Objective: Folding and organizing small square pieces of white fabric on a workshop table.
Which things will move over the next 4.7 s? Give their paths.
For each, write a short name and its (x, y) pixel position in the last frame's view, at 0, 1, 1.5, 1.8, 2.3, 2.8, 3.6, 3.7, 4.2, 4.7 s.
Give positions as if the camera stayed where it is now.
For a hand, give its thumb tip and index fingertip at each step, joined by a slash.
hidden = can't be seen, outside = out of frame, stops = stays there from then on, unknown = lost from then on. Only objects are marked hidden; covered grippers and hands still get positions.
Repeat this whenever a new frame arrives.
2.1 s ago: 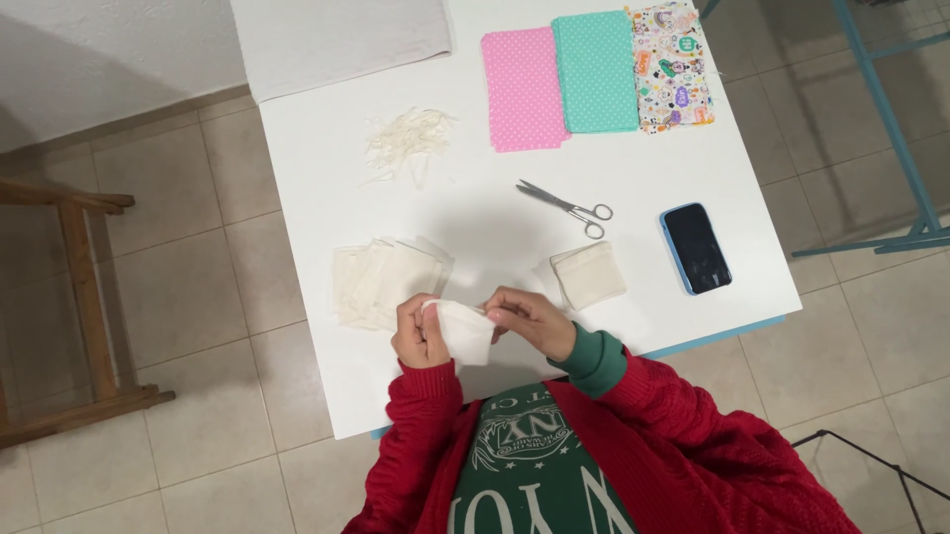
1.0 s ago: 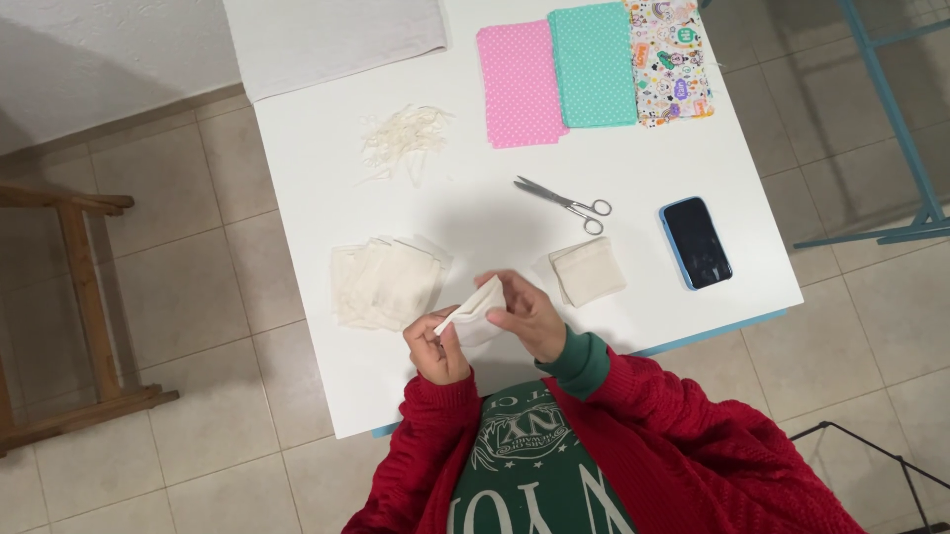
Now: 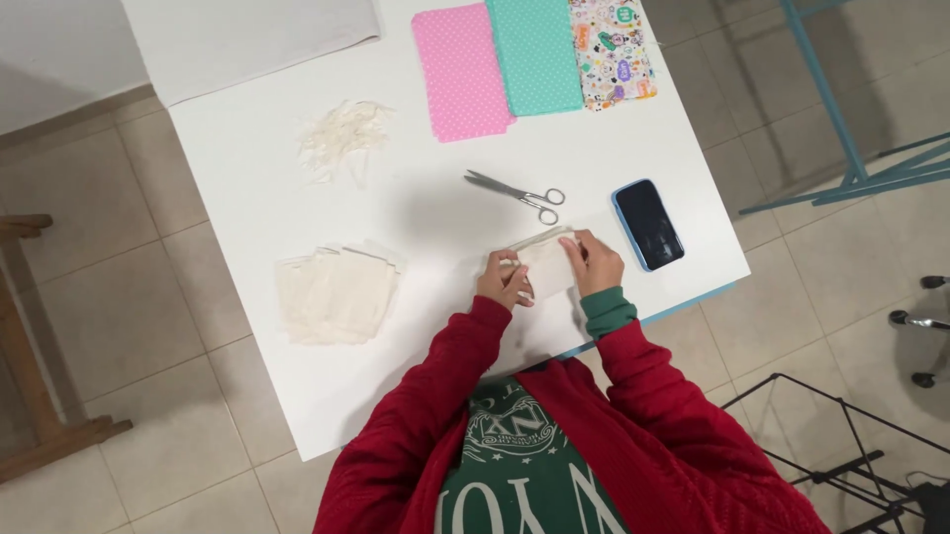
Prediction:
small white fabric square: (356, 294) (347, 291) (402, 316) (382, 343) (366, 377) (373, 353) (440, 367) (434, 360) (421, 362) (427, 365)
left hand: (520, 267)/(513, 258) (390, 292)/(387, 291) (426, 292)/(411, 284) (420, 304)/(391, 289) (414, 294)/(403, 308) (390, 284)/(393, 306) (475, 341)/(471, 337) (455, 325)/(459, 327) (409, 316)/(439, 309) (409, 333)/(455, 347)
right hand: (558, 241)/(571, 234) (490, 293)/(491, 249) (431, 278)/(437, 260) (434, 288)/(430, 276) (425, 330)/(406, 319) (420, 343)/(409, 350) (459, 299)/(457, 280) (466, 304)/(454, 290) (477, 294)/(453, 319) (485, 279)/(463, 325)

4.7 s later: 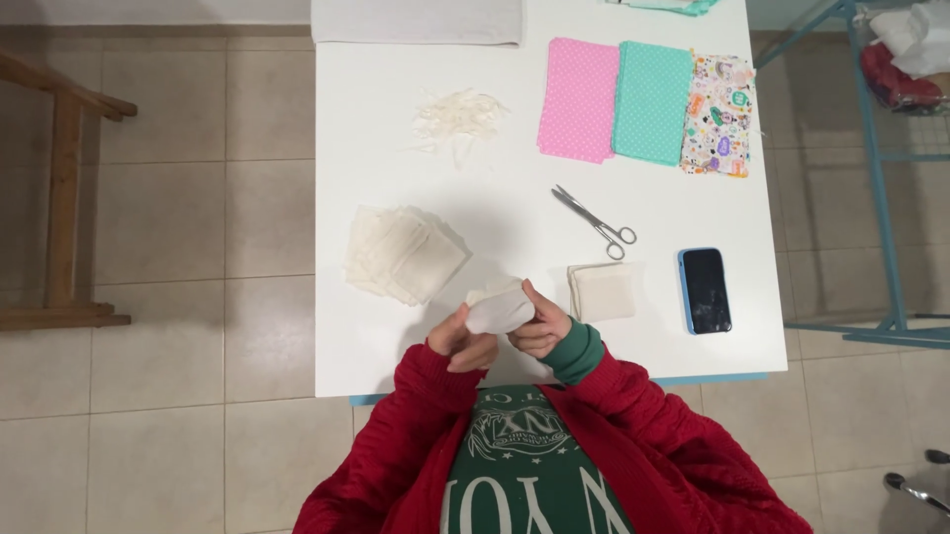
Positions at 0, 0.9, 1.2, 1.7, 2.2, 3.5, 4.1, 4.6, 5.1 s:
small white fabric square: (499, 309) (499, 294) (498, 293) (487, 310) (490, 315) (491, 310) (538, 306) (591, 291) (611, 293)
left hand: (457, 297)/(499, 321) (461, 296)/(455, 266) (489, 301)/(483, 295) (502, 321)/(482, 287) (468, 302)/(468, 299) (450, 294)/(452, 294) (518, 316)/(509, 296) (559, 281)/(554, 283) (561, 298)/(555, 288)
right hand: (529, 279)/(500, 311) (525, 302)/(520, 301) (509, 303)/(493, 294) (510, 306)/(504, 298) (500, 315)/(506, 305) (512, 318)/(525, 320) (567, 278)/(558, 277) (622, 268)/(617, 271) (603, 273)/(633, 247)

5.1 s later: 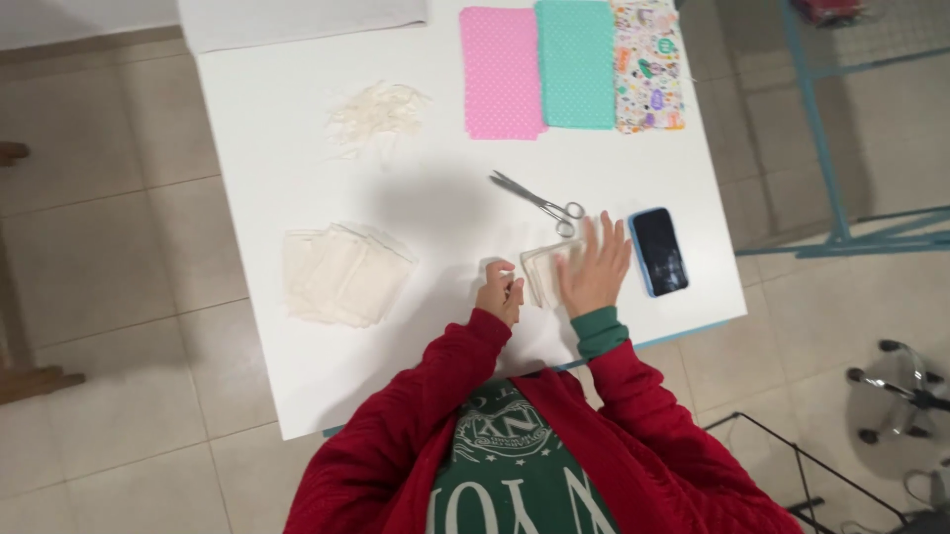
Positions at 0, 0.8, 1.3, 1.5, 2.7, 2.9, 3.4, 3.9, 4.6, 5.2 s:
small white fabric square: (349, 273) (346, 263) (410, 293) (418, 295) (413, 300) (418, 305) (455, 304) (422, 326) (438, 341) (438, 332)
left hand: (519, 278)/(512, 268) (357, 265)/(353, 265) (426, 292)/(408, 286) (416, 292)/(411, 286) (419, 275)/(396, 265) (423, 277)/(393, 266) (453, 307)/(447, 306) (383, 312)/(413, 336) (388, 332)/(378, 376) (394, 303)/(403, 337)
right hand: (554, 252)/(582, 218) (458, 273)/(460, 246) (415, 275)/(422, 280) (424, 286)/(433, 284) (431, 331)/(428, 309) (429, 310)/(433, 300) (448, 281)/(457, 269) (452, 291)/(437, 284) (474, 286)/(449, 334) (475, 295)/(461, 325)

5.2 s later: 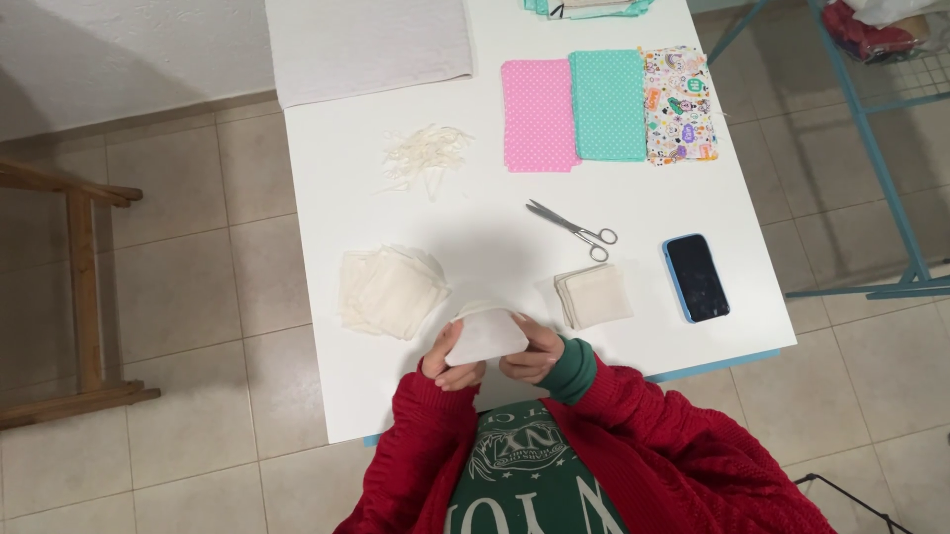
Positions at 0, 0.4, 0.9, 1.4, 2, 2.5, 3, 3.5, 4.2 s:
small white fabric square: (485, 335) (484, 314) (485, 331) (482, 339) (472, 335) (467, 345) (471, 322) (475, 335) (468, 334)
left hand: (445, 316)/(452, 346) (480, 324)/(472, 314) (467, 337)/(458, 348) (480, 332)/(458, 317) (429, 324)/(418, 325) (431, 322)/(419, 327) (474, 351)/(447, 291) (476, 335)/(465, 334) (478, 324)/(460, 321)
right hand: (518, 310)/(506, 336) (516, 283)/(476, 325) (501, 309)/(497, 305) (489, 324)/(490, 325) (497, 322)/(498, 322) (491, 314)/(496, 315) (484, 334)/(484, 302) (493, 346)/(498, 316) (476, 337)/(484, 317)

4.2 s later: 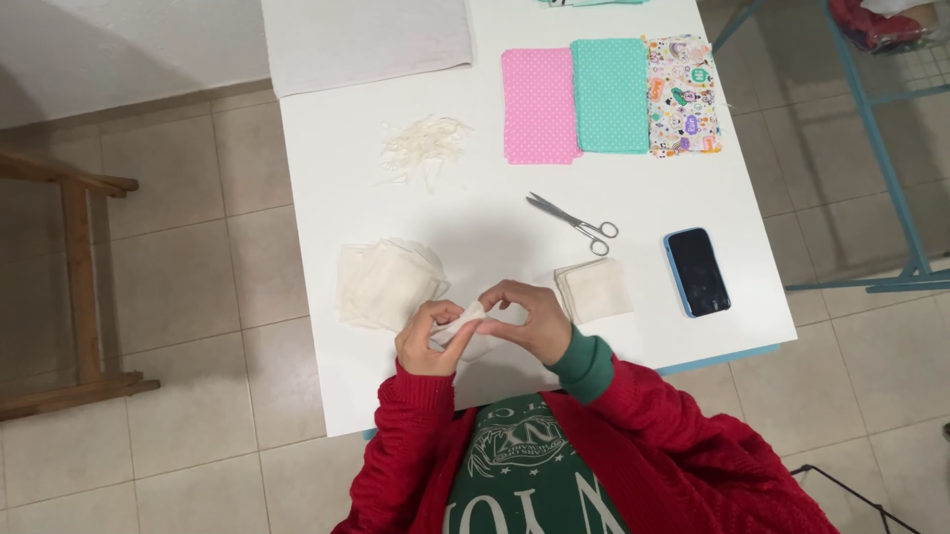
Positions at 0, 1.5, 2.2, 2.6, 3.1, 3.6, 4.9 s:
small white fabric square: (471, 329) (582, 298) (602, 295) stops
small white fabric square: (392, 283) (392, 283) (392, 283) (392, 281) (442, 309) (444, 318) (481, 334)
left hand: (480, 318)/(462, 314) (565, 304)/(544, 277) (449, 298)/(443, 288) (421, 298)/(420, 298) (423, 308)/(426, 304) (444, 301)/(430, 280) (469, 341)/(482, 338)
right hand: (477, 331)/(486, 311) (604, 274)/(606, 280) (551, 282)/(580, 245) (526, 299)/(542, 260) (453, 292)/(458, 283) (458, 303)/(445, 301) (490, 300)/(476, 290)

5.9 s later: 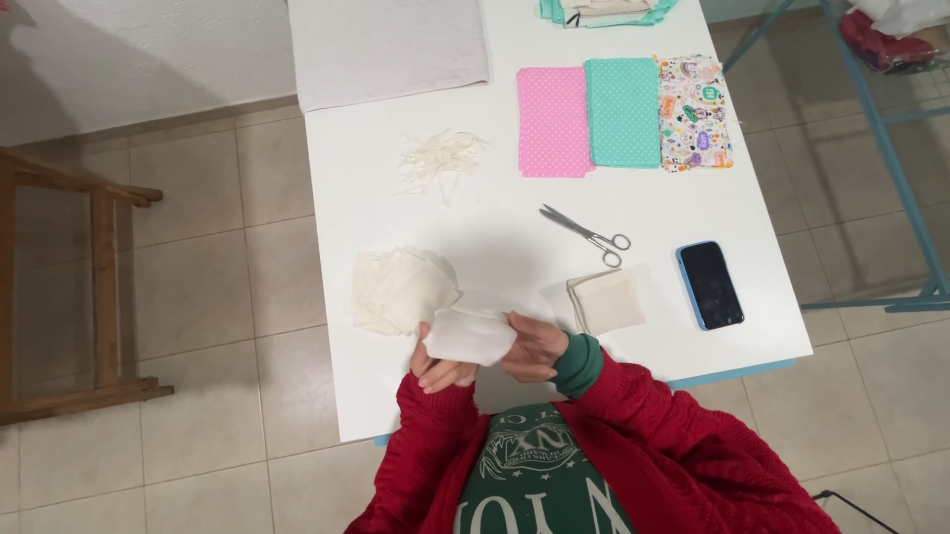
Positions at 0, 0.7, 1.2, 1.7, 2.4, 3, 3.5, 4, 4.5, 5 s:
small white fabric square: (469, 335) (495, 332) (491, 335) (478, 308) (475, 329) (468, 327) (476, 328) (486, 326) (486, 338) (499, 333)
left hand: (417, 324)/(444, 336) (449, 340)/(490, 329) (446, 329)/(476, 311) (478, 326)/(468, 312) (496, 325)/(481, 304) (438, 319)/(436, 316) (446, 326)/(446, 327) (445, 326)/(453, 321) (475, 313)/(473, 311) (475, 311)/(477, 309)
right hand: (509, 314)/(476, 343) (513, 302)/(496, 335) (531, 319)/(499, 339) (503, 326)/(487, 312) (494, 321)/(493, 317) (489, 325)/(491, 318) (499, 318)/(514, 310) (513, 302)/(531, 289) (497, 335)/(506, 292) (536, 296)/(515, 305)

